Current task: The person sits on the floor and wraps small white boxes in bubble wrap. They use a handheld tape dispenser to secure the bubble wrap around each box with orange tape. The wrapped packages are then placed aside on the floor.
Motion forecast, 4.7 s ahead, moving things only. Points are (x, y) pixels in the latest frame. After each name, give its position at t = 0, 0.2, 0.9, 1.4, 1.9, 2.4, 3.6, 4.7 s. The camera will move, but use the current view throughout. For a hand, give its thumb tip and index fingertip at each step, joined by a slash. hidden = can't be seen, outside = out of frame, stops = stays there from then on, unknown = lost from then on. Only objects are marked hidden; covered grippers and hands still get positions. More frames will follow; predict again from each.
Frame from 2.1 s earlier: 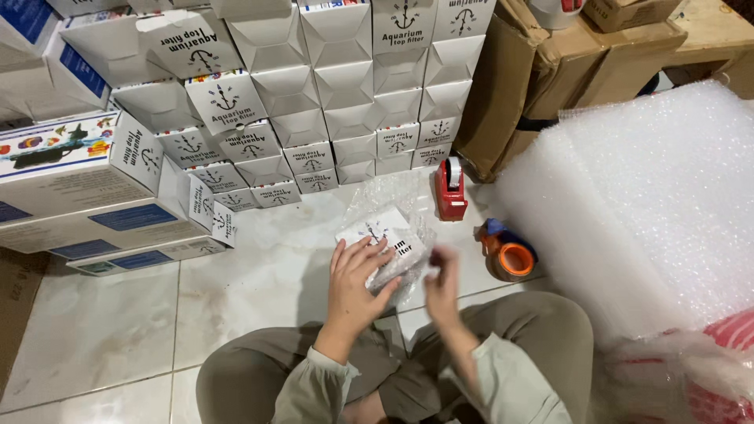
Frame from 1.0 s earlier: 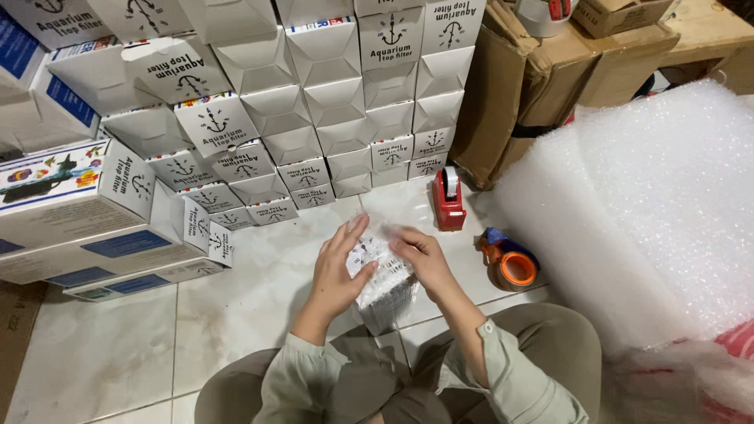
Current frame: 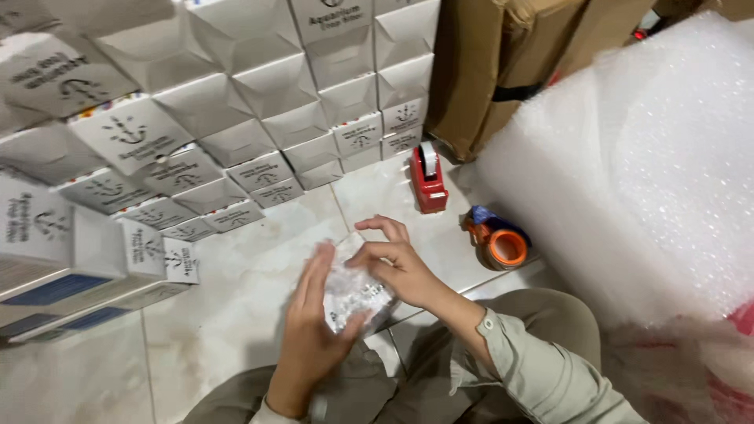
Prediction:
bubble-wrapped white aquarium filter box: (353, 292) (354, 286) (356, 291) (354, 296) (355, 303) (348, 296) (329, 292) (271, 282)
blue and orange handheld tape dispenser: (497, 239) (497, 239) (497, 239) (497, 239) (497, 239) (495, 240) (405, 285) (394, 306)
left hand: (369, 307)/(340, 259) (361, 297)/(353, 264) (355, 308)/(365, 295) (361, 310)/(369, 296) (365, 315)/(367, 319) (348, 298)/(337, 269) (388, 336)/(355, 258) (228, 279)/(196, 252)
right hand: (368, 265)/(351, 269) (375, 253)/(376, 252) (436, 194)/(436, 196) (392, 209)/(395, 213) (364, 291)/(400, 282) (497, 242)/(505, 229) (410, 319)/(370, 270) (403, 326)/(375, 296)

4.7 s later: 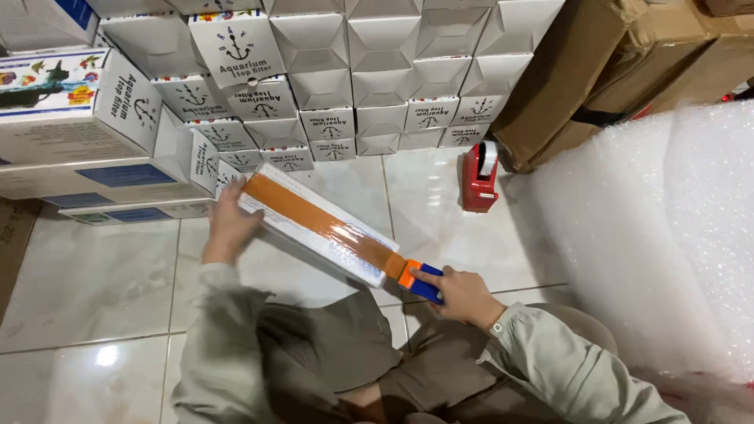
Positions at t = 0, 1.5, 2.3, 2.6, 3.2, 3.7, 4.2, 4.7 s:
bubble-wrapped white aquarium filter box: (318, 226) (298, 240) (379, 293) (332, 257) (321, 241) (327, 242) (343, 256) (374, 260)
blue and orange handheld tape dispenser: (426, 283) (387, 285) (466, 316) (443, 310) (437, 299) (479, 269) (485, 264) (485, 264)
left hand: (282, 211)/(259, 178) (239, 219)/(252, 194) (369, 300)/(396, 262) (302, 263)/(325, 228) (355, 238)/(330, 196) (361, 230)/(329, 194) (379, 277)/(362, 227) (321, 275)/(306, 218)
right hand: (431, 303)/(411, 268) (388, 309)/(373, 271) (461, 351)/(436, 282) (450, 345)/(420, 288) (412, 301)/(408, 288) (447, 231)/(459, 199) (413, 257)/(400, 255) (435, 254)/(450, 242)

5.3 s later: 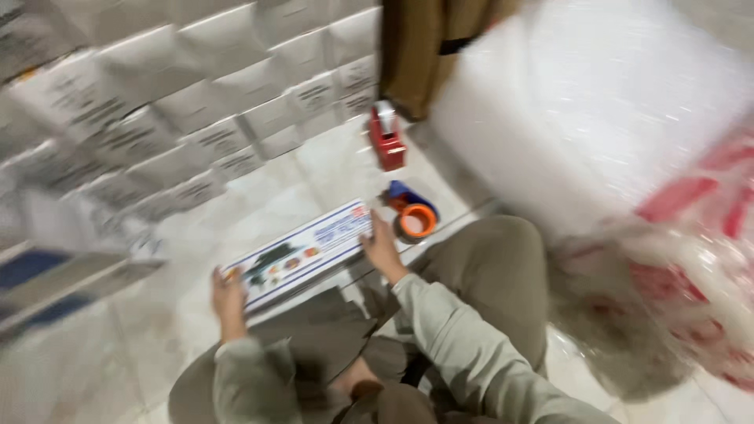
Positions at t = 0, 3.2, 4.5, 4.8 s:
white filter pad in red-printed plastic bag: hidden (623, 385) (277, 237) (308, 260)
left hand: (240, 269)/(217, 270) (290, 268)/(275, 252) (189, 292)/(248, 261) (266, 305)/(287, 259)
right hand: (362, 238)/(371, 211) (606, 411)/(579, 375) (355, 198)/(359, 191) (356, 201)/(357, 156)

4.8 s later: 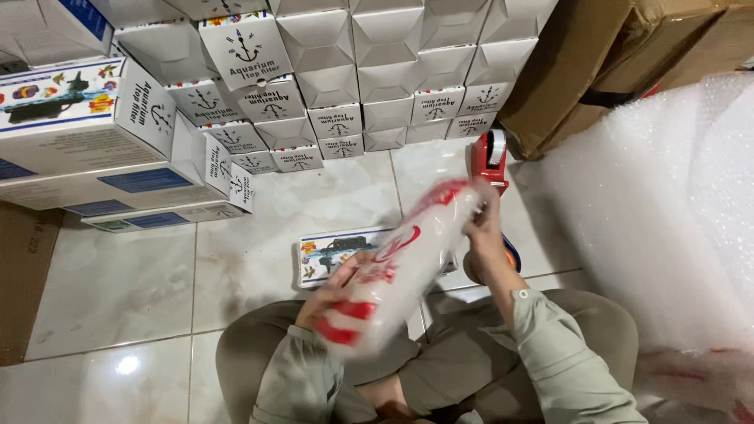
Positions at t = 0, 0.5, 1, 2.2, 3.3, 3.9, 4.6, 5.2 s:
blue and orange handheld tape dispenser: (500, 259) (500, 259) (500, 259) (488, 252) (398, 324) (360, 246) (357, 239) (374, 244)
white filter pad in red-printed plastic bag: (401, 266) (387, 257) (380, 244) (380, 251) (353, 255) (353, 255) (361, 248) (370, 247)
left hand: (351, 294)/(376, 256) (339, 273)/(358, 251) (318, 252)/(298, 224) (300, 228)/(295, 223) (373, 280)/(373, 279) (275, 199)/(276, 203) (304, 241)/(300, 227) (363, 282)/(367, 213)
right hand: (459, 226)/(478, 184) (436, 236)/(446, 201) (454, 220)/(445, 218) (493, 266)/(509, 247) (412, 356)/(396, 300) (378, 269)/(359, 233) (372, 263)/(356, 229) (383, 261)/(379, 244)

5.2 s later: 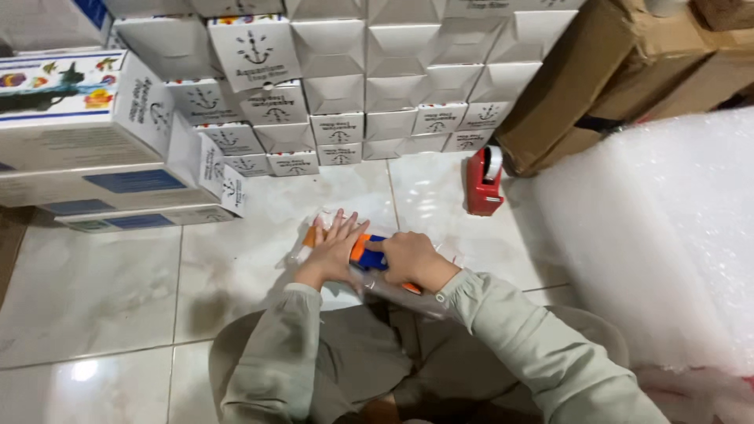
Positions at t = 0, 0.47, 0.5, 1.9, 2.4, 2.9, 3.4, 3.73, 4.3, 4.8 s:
bubble-wrapped white aquarium filter box: (377, 283) (385, 285) (387, 284) (378, 258) (405, 288) (430, 318) (415, 306) (424, 292) (373, 233) (381, 239)
blue and orange handheld tape dispenser: (379, 257) (484, 301) (483, 301) (485, 310) (538, 328) (535, 360) (501, 320) (466, 312) (523, 236) (473, 252)
white filter pad in red-printed plastic bag: (379, 261) (395, 265) (398, 264) (388, 241) (414, 269) (447, 285) (433, 272) (442, 261) (375, 267) (393, 270)
left hand: (365, 295)/(369, 224) (368, 293)/(379, 225) (368, 292)/(380, 225) (436, 310)/(469, 278) (452, 342)/(490, 286) (382, 344)/(422, 285) (371, 344)/(399, 272) (384, 328)/(392, 249) (465, 279)/(448, 227) (361, 279)/(362, 213)
right hand: (386, 274)/(381, 256) (501, 323)/(485, 300) (500, 323)/(482, 298) (501, 327)/(483, 306) (556, 356)/(514, 301) (557, 403)/(510, 334) (476, 337)/(465, 324) (450, 327)/(431, 276) (510, 255)/(542, 217) (466, 268)/(482, 228)

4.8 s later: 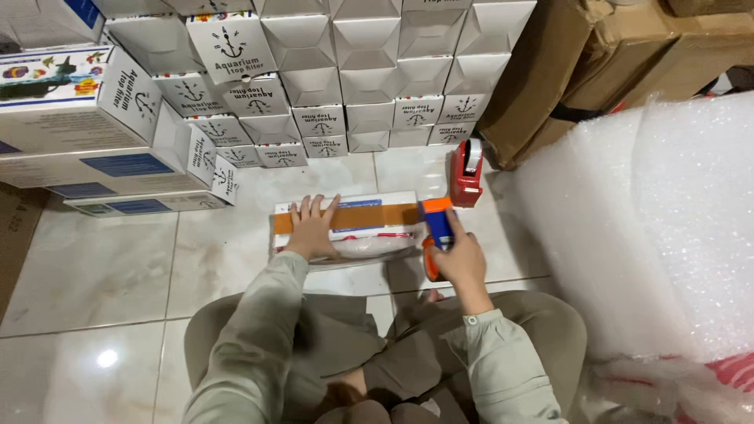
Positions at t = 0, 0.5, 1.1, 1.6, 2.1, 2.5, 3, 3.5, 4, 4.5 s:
bubble-wrapped white aquarium filter box: (348, 219) (357, 237) (356, 231) (349, 241) (351, 232) (356, 219) (359, 229) (354, 243) (351, 244) (318, 250)
blue and orange handheld tape dispenser: (437, 233) (358, 237) (370, 254) (370, 254) (365, 250) (367, 257) (377, 279) (468, 254) stops
white filter pad in red-printed plastic bag: (351, 245) (373, 255) (355, 217) (350, 230) (344, 202) (346, 194) (347, 199) (356, 232) (352, 235) (316, 240)
left hand: (336, 260)/(338, 198) (364, 278)/(335, 229) (341, 219)/(341, 196) (348, 273)/(349, 218) (343, 241)/(336, 193) (338, 221)/(334, 184) (343, 237)/(337, 191) (352, 270)/(356, 221) (285, 229)/(279, 240) (286, 235)/(249, 235)
right hand: (429, 248)/(447, 211) (352, 249)/(355, 224) (365, 281)/(372, 244) (366, 282)/(372, 241) (357, 278)/(369, 236) (360, 281)/(365, 247) (363, 280)/(370, 256) (468, 256)/(471, 231) (416, 214)/(424, 212) (369, 232)/(391, 231)

